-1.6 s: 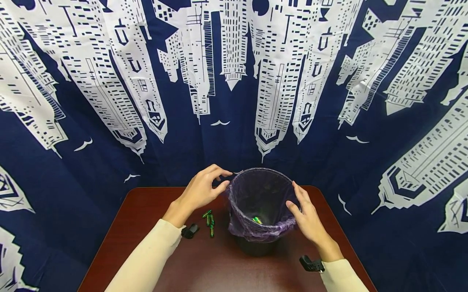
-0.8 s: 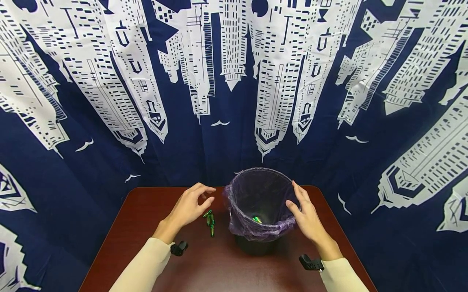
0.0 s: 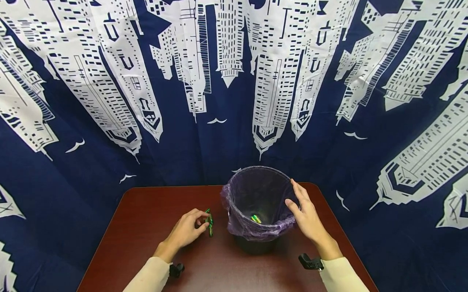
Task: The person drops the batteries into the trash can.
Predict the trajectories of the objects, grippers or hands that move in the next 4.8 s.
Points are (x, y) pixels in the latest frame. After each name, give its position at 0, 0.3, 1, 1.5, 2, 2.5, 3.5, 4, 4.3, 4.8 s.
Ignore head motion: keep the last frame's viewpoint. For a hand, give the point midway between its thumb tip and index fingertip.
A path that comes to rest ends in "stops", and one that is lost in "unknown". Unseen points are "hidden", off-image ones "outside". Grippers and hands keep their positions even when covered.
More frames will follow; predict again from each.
green AA battery: (211, 230) (211, 230) (211, 230) (211, 230) (211, 232) (208, 235) (208, 234) (207, 230) (207, 228) (208, 218)
left hand: (214, 221) (215, 226) (217, 230) (217, 232) (217, 233) (217, 236) (215, 236) (215, 232) (214, 229) (215, 220)

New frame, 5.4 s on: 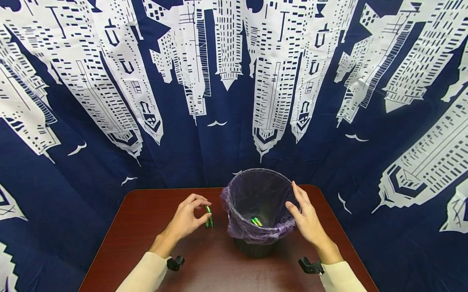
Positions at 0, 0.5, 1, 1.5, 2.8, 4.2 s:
green AA battery: (208, 209) (210, 198) (215, 186) (222, 175) (255, 165) (258, 221)
left hand: (215, 210) (217, 199) (222, 188) (230, 176) (262, 167) (252, 172)

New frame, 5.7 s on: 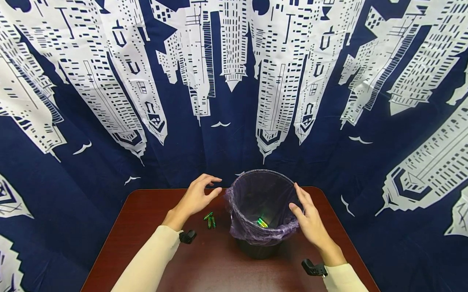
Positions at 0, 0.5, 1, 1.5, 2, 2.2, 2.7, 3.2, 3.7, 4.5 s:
left hand: (226, 185) (220, 196) (216, 209) (218, 222) (219, 224) (220, 226) (221, 229) (223, 227) (224, 230) (223, 224)

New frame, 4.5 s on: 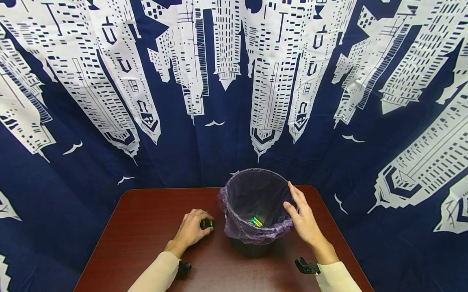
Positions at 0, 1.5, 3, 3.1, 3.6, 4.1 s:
green AA battery: (212, 224) (206, 204) (218, 179) (220, 178) (230, 172) (237, 172)
left hand: (218, 224) (213, 204) (225, 180) (227, 179) (236, 174) (244, 173)

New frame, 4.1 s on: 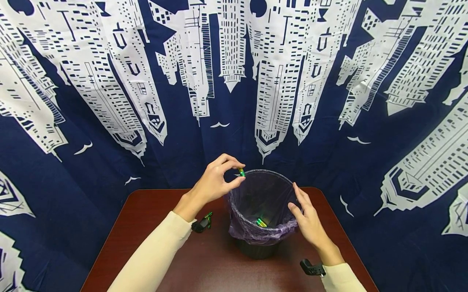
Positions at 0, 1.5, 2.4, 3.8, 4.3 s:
left hand: (249, 173) (252, 179) (241, 182) (223, 200) (220, 210)

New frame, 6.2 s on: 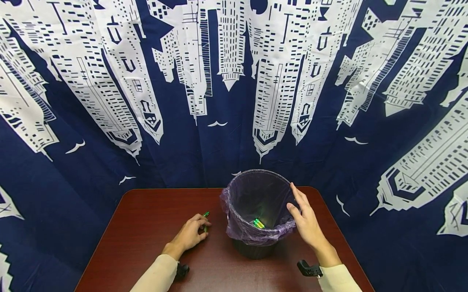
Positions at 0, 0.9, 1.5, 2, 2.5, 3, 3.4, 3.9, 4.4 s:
green AA battery: (205, 229) (207, 231) (207, 232) (207, 231) (209, 223) (210, 214) (210, 206) (214, 192) (226, 181)
left hand: (214, 230) (215, 234) (215, 234) (215, 232) (217, 224) (219, 214) (218, 206) (222, 191) (234, 181)

